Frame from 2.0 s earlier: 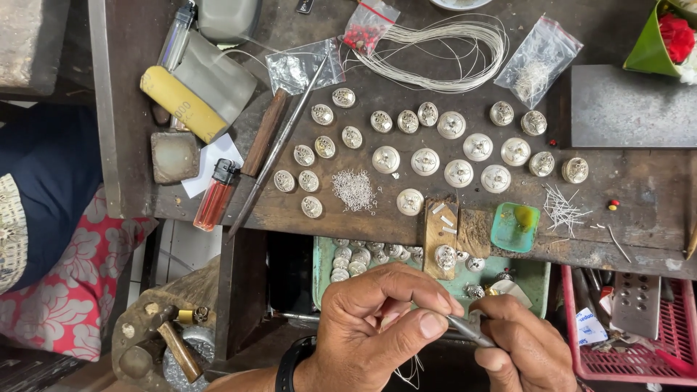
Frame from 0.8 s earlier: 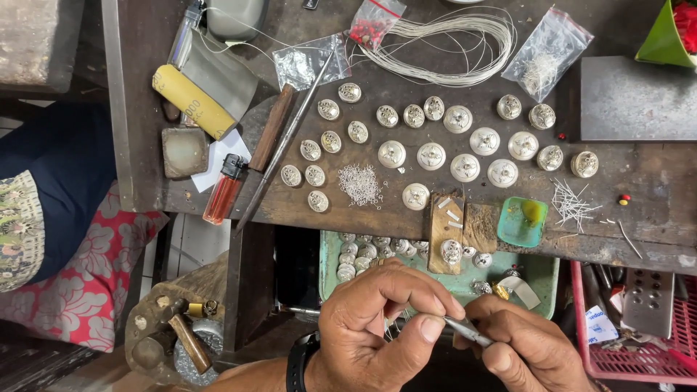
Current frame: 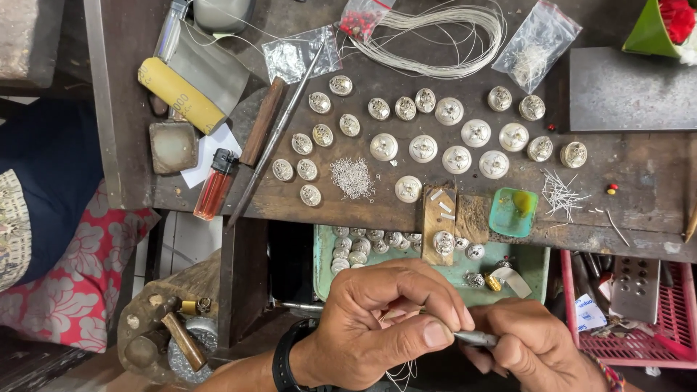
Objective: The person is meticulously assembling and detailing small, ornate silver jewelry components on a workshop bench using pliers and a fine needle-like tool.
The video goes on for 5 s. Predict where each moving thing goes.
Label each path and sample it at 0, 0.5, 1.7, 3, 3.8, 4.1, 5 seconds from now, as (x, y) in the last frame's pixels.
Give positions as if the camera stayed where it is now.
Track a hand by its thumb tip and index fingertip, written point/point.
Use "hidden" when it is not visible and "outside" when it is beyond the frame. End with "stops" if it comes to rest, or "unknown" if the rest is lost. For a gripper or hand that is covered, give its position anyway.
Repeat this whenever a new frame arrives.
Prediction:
silver metal pliers: (477, 339) (467, 320) (480, 310) (486, 309) (480, 307) (483, 308) (483, 315)
thin bent silver wire: (402, 373) (411, 356) hidden hidden (434, 350) (436, 351) (439, 347)
left hand: (449, 328)/(455, 327) (438, 309)/(436, 306) (440, 310)/(436, 306) (443, 308)/(444, 303) (443, 306)/(444, 300) (444, 305)/(445, 301) (450, 308)/(446, 306)
right hand: (507, 349)/(509, 367) (488, 342)/(475, 327) (490, 333)/(497, 317) (494, 330)/(499, 320) (492, 332)/(491, 319) (490, 334)/(497, 318) (495, 334)/(500, 330)

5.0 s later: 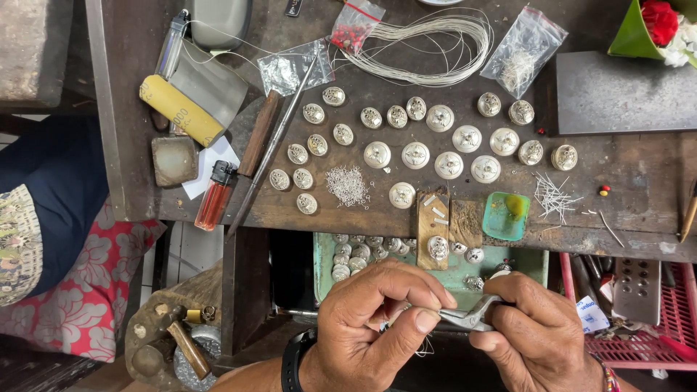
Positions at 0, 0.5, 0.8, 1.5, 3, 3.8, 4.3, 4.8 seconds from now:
silver metal pliers: (473, 317) (459, 322) (458, 321) (468, 336) (479, 341) (466, 369) (465, 371) (464, 377)
thin bent silver wire: (423, 347) (417, 353) (414, 357) (407, 365) (400, 368) (371, 378) stops
left hand: (433, 309)/(430, 308) (426, 311)/(425, 307) (424, 310)/(423, 307) (434, 319)/(437, 319) (444, 347)/(452, 338) (421, 379)/(432, 365) stops
right hand: (483, 335)/(491, 331) (479, 345)/(476, 339) (476, 346)/(479, 343) (495, 348)/(498, 385) (499, 349)/(487, 358) (481, 367)/(480, 373) (478, 369)/(483, 373) (478, 374)/(485, 374)

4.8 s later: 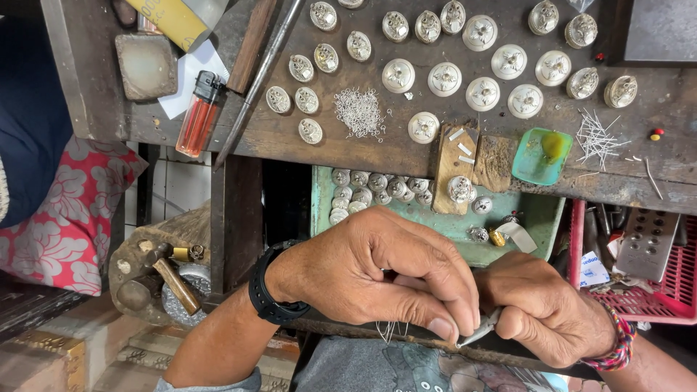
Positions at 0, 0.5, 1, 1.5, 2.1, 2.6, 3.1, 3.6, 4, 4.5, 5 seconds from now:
silver metal pliers: (482, 329) (486, 328) (482, 304) (482, 305) (487, 294) (488, 286) (487, 284) (488, 282) (488, 260) (498, 253) (478, 260)
thin bent silver wire: (392, 331) (395, 337) (403, 324) (407, 326) (419, 334) (422, 337) (425, 334) (427, 333) hidden hidden hidden
left hand: (450, 332)/(470, 320) (458, 335)/(476, 323) (465, 299)/(477, 297) (465, 295)/(477, 297) (477, 287)/(472, 278) (470, 281)/(463, 276) (469, 279)/(461, 270) (468, 276)/(459, 270) (449, 254)/(432, 254) (454, 251)/(443, 248) (455, 251)/(440, 249)
right hand: (505, 327)/(501, 327) (509, 329)/(505, 331) (518, 330)/(490, 350) (515, 326)/(515, 342) (521, 314)/(522, 335) (521, 312)/(514, 327) (520, 308)/(517, 324) (519, 306)/(513, 324) (507, 289)/(494, 286) (503, 274)/(519, 256) (501, 289)/(493, 294)

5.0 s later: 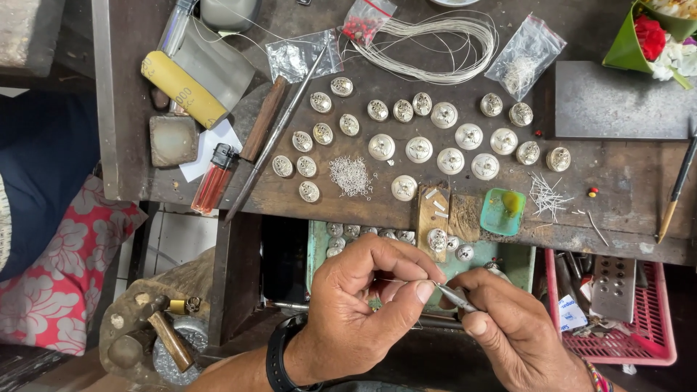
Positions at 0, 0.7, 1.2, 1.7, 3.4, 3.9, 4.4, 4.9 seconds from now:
silver metal pliers: (458, 299) (461, 302) (468, 315) (468, 319) outside outside hidden hidden
thin bent silver wire: hidden hidden (417, 335) (416, 338) hidden (484, 328) (454, 295) (446, 292)
dark-handled wire snips: hidden hidden hidden hidden hidden hidden (561, 335) (479, 339)
left hand: (429, 286)/(418, 285) (430, 287)/(419, 287) (437, 297)/(427, 294) (438, 301)/(429, 300) (434, 311)/(422, 299) (477, 315)/(457, 313) (453, 297)/(437, 300) (446, 298)/(427, 300)
right hand: (473, 321)/(470, 329) (477, 322)/(468, 329) (488, 325)/(489, 337) (492, 329)/(497, 342) outside outside (573, 373)/(553, 375) (486, 354)/(475, 368)

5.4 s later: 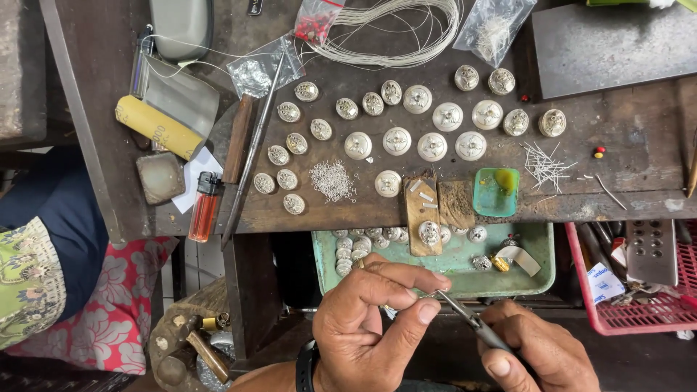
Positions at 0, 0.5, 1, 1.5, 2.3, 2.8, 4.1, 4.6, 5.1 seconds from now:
thin bent silver wire: (428, 294) (430, 293) (418, 336) (429, 344) (473, 312) hidden hidden hidden hidden
dark-handled wire snips: (482, 329) (479, 327) (531, 327) (475, 364) (607, 202) (642, 186) outside stops
long steel tweezers: outside outside outside outside outside outside outside outside (683, 217)
left hand: (431, 303)/(408, 305) (431, 299)/(407, 299) (422, 286)/(394, 273) (443, 293)/(417, 274) (473, 304)/(490, 292) (467, 291)/(485, 270) (455, 284)/(437, 268) (435, 259)/(419, 220) (435, 249)/(427, 214)
right hand: (489, 352)/(501, 364) (487, 353)/(497, 365) (478, 329)/(524, 362) (471, 327)/(507, 347) (606, 216)/(623, 227) (622, 197)/(652, 215) outside unknown

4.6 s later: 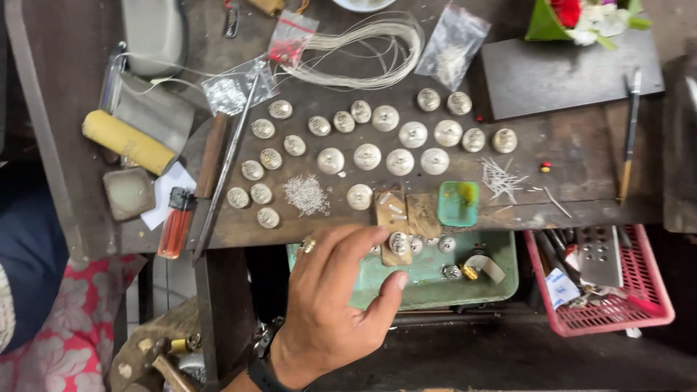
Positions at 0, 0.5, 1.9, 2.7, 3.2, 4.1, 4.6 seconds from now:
long steel tweezers: (691, 181) (619, 228) (644, 246) (627, 247) (582, 303) (580, 320) (580, 319)
ornate silver bead: (399, 243) (398, 248) (424, 297) (439, 287) (442, 286) (444, 290) (443, 292)
left hand: (399, 269)/(383, 233) (400, 261)/(392, 228) (452, 318)/(448, 264) (471, 294)/(453, 262) (465, 293)/(451, 258) (467, 297)/(458, 263) (463, 298)/(457, 265)

